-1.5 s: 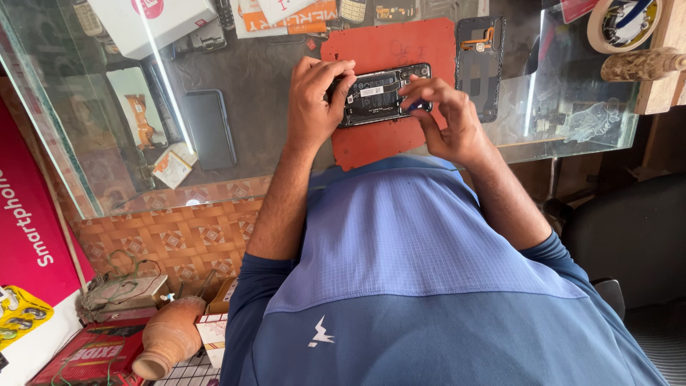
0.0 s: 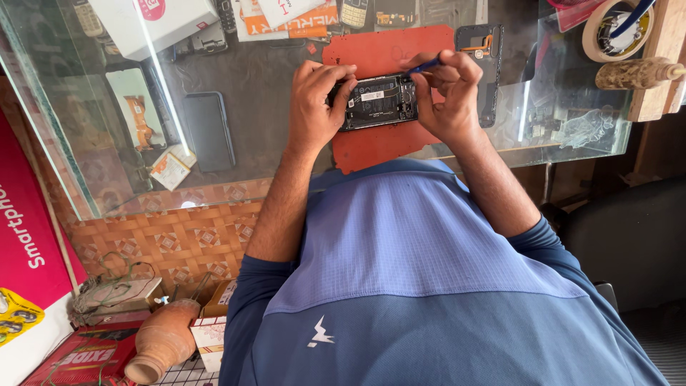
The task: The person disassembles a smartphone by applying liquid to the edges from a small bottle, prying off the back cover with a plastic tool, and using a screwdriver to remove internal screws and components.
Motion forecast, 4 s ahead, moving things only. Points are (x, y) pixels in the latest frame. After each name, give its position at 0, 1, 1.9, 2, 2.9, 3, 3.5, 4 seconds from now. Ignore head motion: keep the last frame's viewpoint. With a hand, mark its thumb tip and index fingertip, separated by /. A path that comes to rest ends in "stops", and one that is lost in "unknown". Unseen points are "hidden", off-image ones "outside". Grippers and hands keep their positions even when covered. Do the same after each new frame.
blue precision screwdriver: (426, 65) (415, 65) (419, 61) (415, 70) (417, 63) (412, 70) (407, 84) (488, 79)
right hand: (413, 73)/(441, 51) (411, 73)/(422, 46) (411, 69)/(424, 38) (411, 75)/(424, 44) (408, 72)/(424, 37) (406, 78)/(423, 45) (400, 85)/(398, 58) (495, 33)/(473, 24)

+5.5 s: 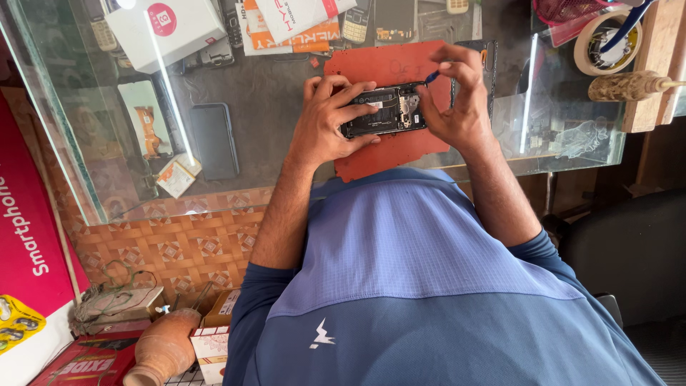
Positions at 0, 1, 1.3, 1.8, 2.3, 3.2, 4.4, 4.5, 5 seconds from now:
blue precision screwdriver: (433, 76) (438, 71) (438, 72) (438, 71) (446, 64) (449, 65) (453, 65) stops
right hand: (430, 83)/(449, 68) (429, 79)/(453, 50) (432, 76)/(451, 47) (429, 79)/(452, 51) (434, 74)/(461, 38) (427, 73)/(457, 36) (429, 73)/(461, 30) (436, 75)/(455, 34) (445, 73)/(468, 36)

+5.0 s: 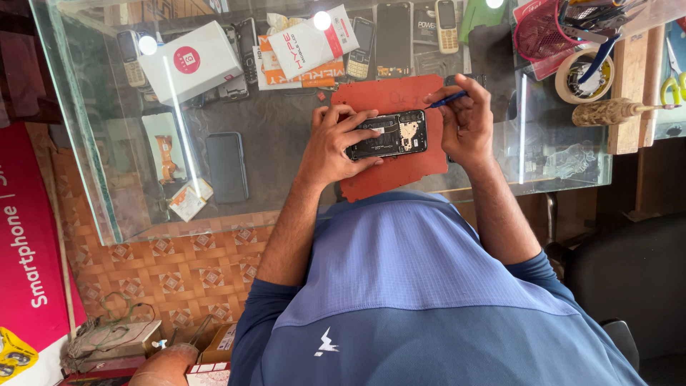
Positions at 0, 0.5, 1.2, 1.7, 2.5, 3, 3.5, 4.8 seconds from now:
black smartphone with open back: (386, 135) (385, 134) (367, 114) (379, 135) (372, 127) (344, 130) (323, 129) (343, 137)
blue precision screwdriver: (448, 99) (474, 102) (463, 109) (461, 111) (457, 113) (421, 137) (398, 135) (397, 121)
black and silver motherboard cover plate: (411, 132) (411, 131) hidden hidden hidden (351, 97) (321, 99) hidden
left hand: (381, 165)/(376, 136) (384, 166)/(367, 98) (355, 132)/(349, 115) (379, 163)/(379, 132) (376, 153)/(376, 121) (330, 131)/(342, 106) (293, 129)/(326, 100) (372, 146)/(319, 97)
right hand: (441, 102)/(460, 69) (459, 105)/(509, 73) (449, 115)/(491, 76) (448, 114)/(488, 79) (446, 119)/(482, 83) (412, 139)/(416, 132) (395, 138)/(397, 129) (390, 125)/(390, 117)

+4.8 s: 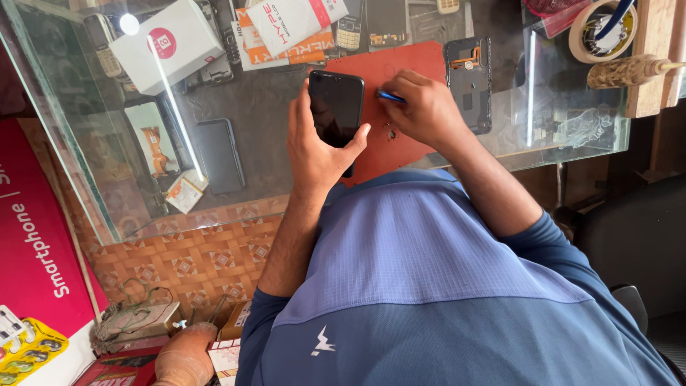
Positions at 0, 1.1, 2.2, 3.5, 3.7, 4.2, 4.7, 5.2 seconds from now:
black smartphone with open back: (336, 120) (338, 117) (349, 118) (392, 123) (394, 119) (381, 127) (379, 123) (381, 117)
blue precision screwdriver: (393, 98) (394, 135) (487, 82) (435, 99) (440, 97) (432, 108) (454, 91) (458, 86)
left hand: (367, 127)/(306, 78) (366, 119)/(311, 78) (377, 123)/(327, 79) (385, 135)/(368, 86) (370, 131)/(371, 93) (382, 139)/(392, 110) (383, 124)/(372, 89) (396, 143)/(377, 84)
right hand: (386, 102)/(386, 93) (390, 132)/(400, 125) (474, 76)/(486, 76) (421, 103)/(416, 110) (426, 100)/(417, 104) (444, 112)/(419, 100) (444, 101)/(484, 74) (450, 98)/(470, 67)

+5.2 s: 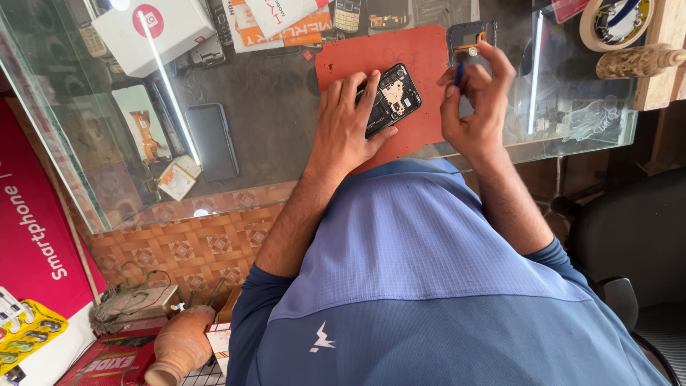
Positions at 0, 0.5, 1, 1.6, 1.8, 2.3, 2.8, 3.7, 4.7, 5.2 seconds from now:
black smartphone with open back: (379, 105) (374, 107) (372, 109) (374, 108) (376, 109) (380, 108) (380, 118) (384, 122) (391, 133) (397, 132)
blue precision screwdriver: (460, 74) (422, 88) (479, 67) (497, 64) (453, 87) (459, 89) (438, 136) (435, 153) (433, 141) (432, 133)
black and silver motherboard cover plate: (398, 91) (396, 92) (397, 92) (397, 91) (397, 92) (391, 92) (379, 83) (379, 86) (395, 98) (409, 95)
left hand: (394, 132)/(376, 70) (385, 126)/(352, 67) (319, 89)/(329, 68) (377, 96)/(373, 79) (381, 90)/(379, 73) (395, 125)/(370, 77) (383, 110)/(352, 60) (389, 108)/(352, 57) (388, 115)/(372, 58) (402, 115)/(399, 56)
right hand: (451, 87)/(473, 54) (415, 90)/(425, 88) (467, 63)/(480, 70) (489, 62)/(499, 56) (442, 92)/(455, 79) (442, 94)/(459, 77) (413, 124)/(432, 123) (414, 128)/(426, 129) (422, 108)/(416, 105) (415, 106)/(419, 92)

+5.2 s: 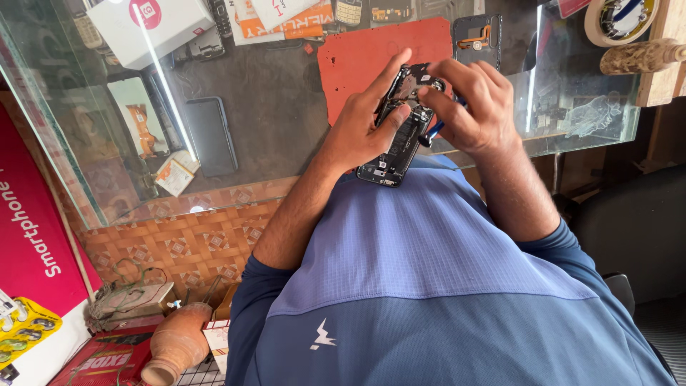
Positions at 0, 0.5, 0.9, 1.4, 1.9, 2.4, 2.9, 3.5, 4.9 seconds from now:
black smartphone with open back: (400, 127) (396, 120) (371, 109) (375, 107) (393, 113) (394, 116) (392, 119) (400, 118) (399, 122)
blue precision screwdriver: (436, 128) (520, 25) (473, 69) (445, 97) (426, 102) (423, 101) (480, 74) (435, 98) (417, 106)
black and silver motherboard cover plate: (416, 87) (462, 34) (436, 86) (423, 114) (423, 114) (423, 114) (423, 114) hidden hidden
left hand: (405, 110)/(403, 49) (399, 88)/(409, 53) (363, 86)/(361, 45) (373, 94)/(354, 45) (395, 105)/(378, 51) (397, 109)/(382, 54) (388, 102)/(372, 53) (407, 116)/(392, 60) (405, 117)/(391, 60)
right hand: (419, 100)/(424, 86) (492, 11)/(499, 8) (457, 69)/(454, 63) (426, 95)/(440, 71) (419, 102)/(437, 59) (423, 103)/(429, 56) (450, 92)/(463, 72) (420, 98)/(447, 63) (416, 105)/(437, 63)

